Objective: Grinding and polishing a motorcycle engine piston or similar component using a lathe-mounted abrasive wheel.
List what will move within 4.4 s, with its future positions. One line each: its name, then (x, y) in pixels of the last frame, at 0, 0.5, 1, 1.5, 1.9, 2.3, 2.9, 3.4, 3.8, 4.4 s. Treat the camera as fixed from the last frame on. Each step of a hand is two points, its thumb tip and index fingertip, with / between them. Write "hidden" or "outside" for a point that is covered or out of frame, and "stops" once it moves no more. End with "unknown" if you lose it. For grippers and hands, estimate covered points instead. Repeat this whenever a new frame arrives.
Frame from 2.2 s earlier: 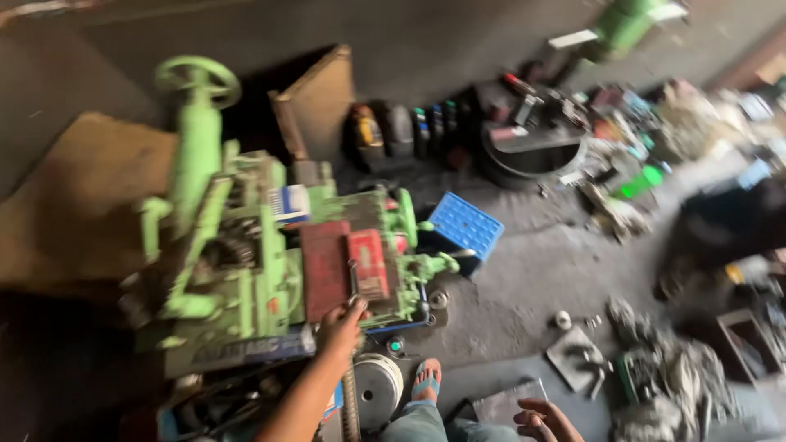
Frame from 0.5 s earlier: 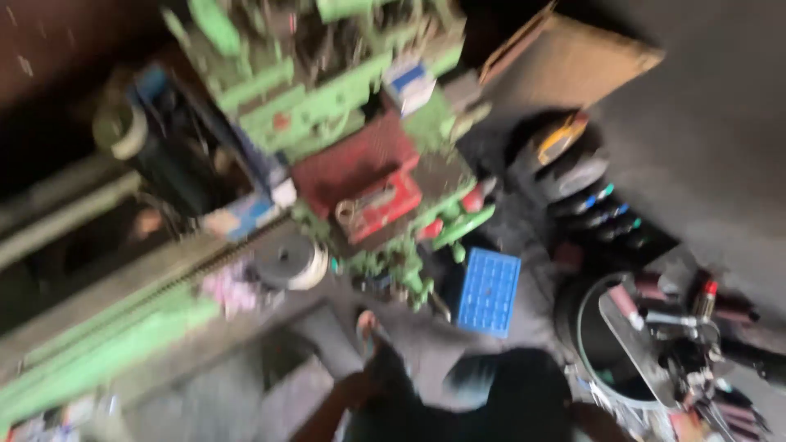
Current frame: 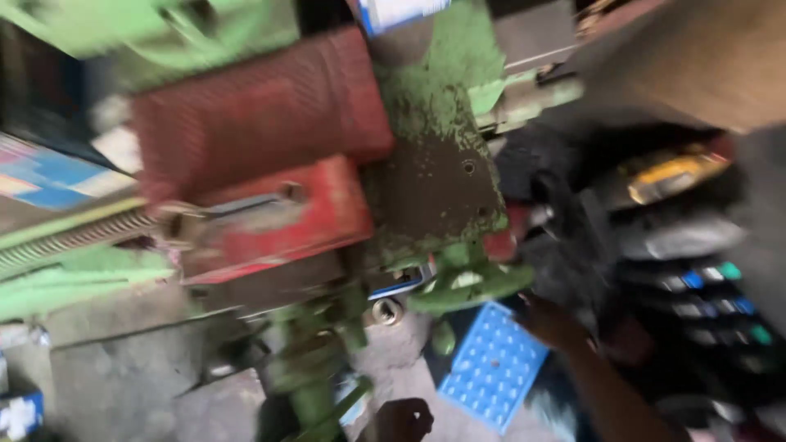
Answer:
right hand: (512, 347)/(520, 301) (449, 379)/(453, 348) (462, 319)/(466, 300) (459, 294)/(468, 286) (444, 353)/(431, 336) (430, 349)/(429, 341) (430, 345)/(429, 339) (428, 343)/(426, 336) stops

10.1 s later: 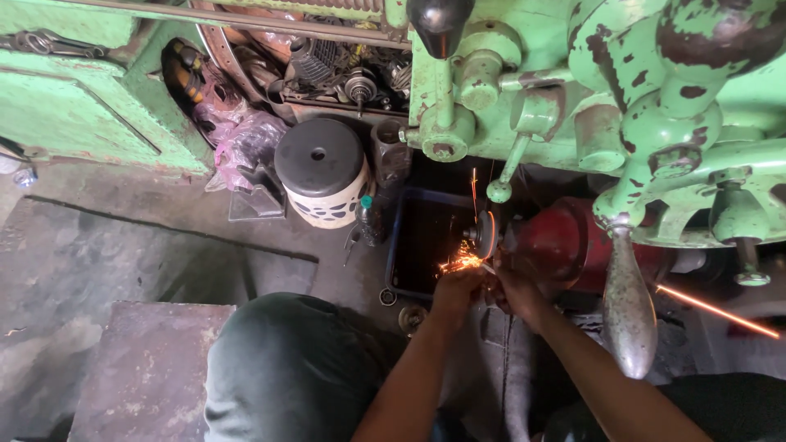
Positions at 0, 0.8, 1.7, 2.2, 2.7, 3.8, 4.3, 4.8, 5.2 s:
right hand: (497, 264)/(493, 289) (489, 274)/(485, 270) (493, 268)/(485, 283) (490, 282)/(492, 278) (488, 280)/(488, 271) (494, 282)/(488, 278) (492, 274)/(494, 276) (492, 273)/(494, 285) (496, 270)/(484, 284)

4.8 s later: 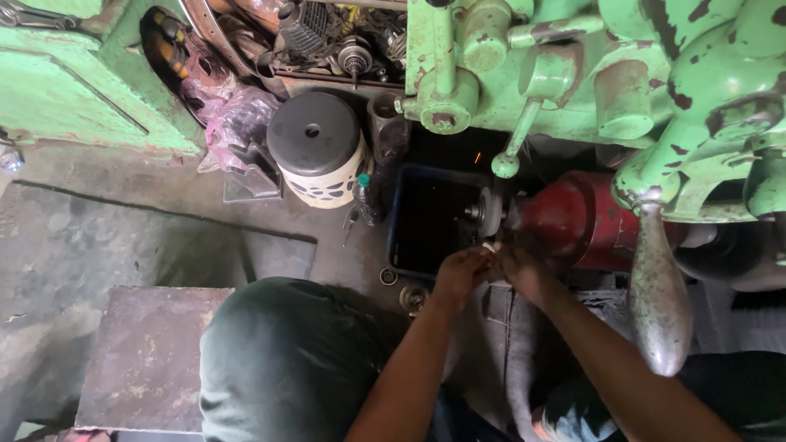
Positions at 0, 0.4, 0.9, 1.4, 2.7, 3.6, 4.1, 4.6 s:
right hand: (495, 249)/(497, 262) (499, 246)/(487, 260) (494, 256)/(489, 244) (492, 252)/(490, 254) (496, 246)/(490, 253) (494, 246)/(495, 246) (494, 250)/(497, 244) (502, 240)/(498, 266)

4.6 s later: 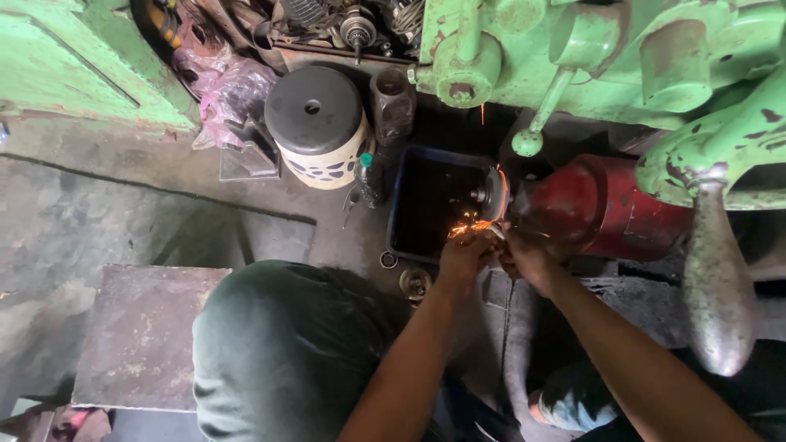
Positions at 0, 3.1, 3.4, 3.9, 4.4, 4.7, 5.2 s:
round metal disc with shaft: (415, 282) (415, 282) (451, 340) outside outside outside outside
left hand: (487, 235)/(493, 235) (377, 268)/(372, 223) (435, 257)/(422, 245) (484, 261)/(485, 257) outside outside outside
right hand: (506, 225)/(500, 251) (510, 394)/(500, 376) (366, 314)/(363, 308) (424, 334)/(421, 325) outside outside outside

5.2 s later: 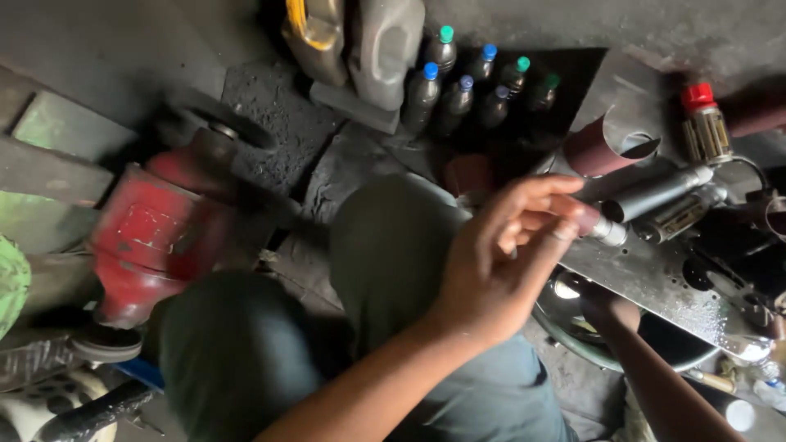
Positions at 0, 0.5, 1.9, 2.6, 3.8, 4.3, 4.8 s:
round metal disc with shaft: (565, 287) (589, 299) hidden (254, 195) (226, 182) (221, 175) (231, 174)
left hand: (571, 225)/(571, 191) (563, 190)/(568, 154) (320, 259)/(360, 202) (288, 203)/(307, 178) (293, 188)/(304, 169) (288, 182)/(301, 165) (293, 182)/(307, 166)
right hand: (565, 282)/(586, 271) (612, 306)/(609, 309) (467, 209)/(390, 213) (328, 127)/(344, 137) (314, 110)/(332, 140) (305, 108)/(321, 139) (299, 113)/(321, 141)

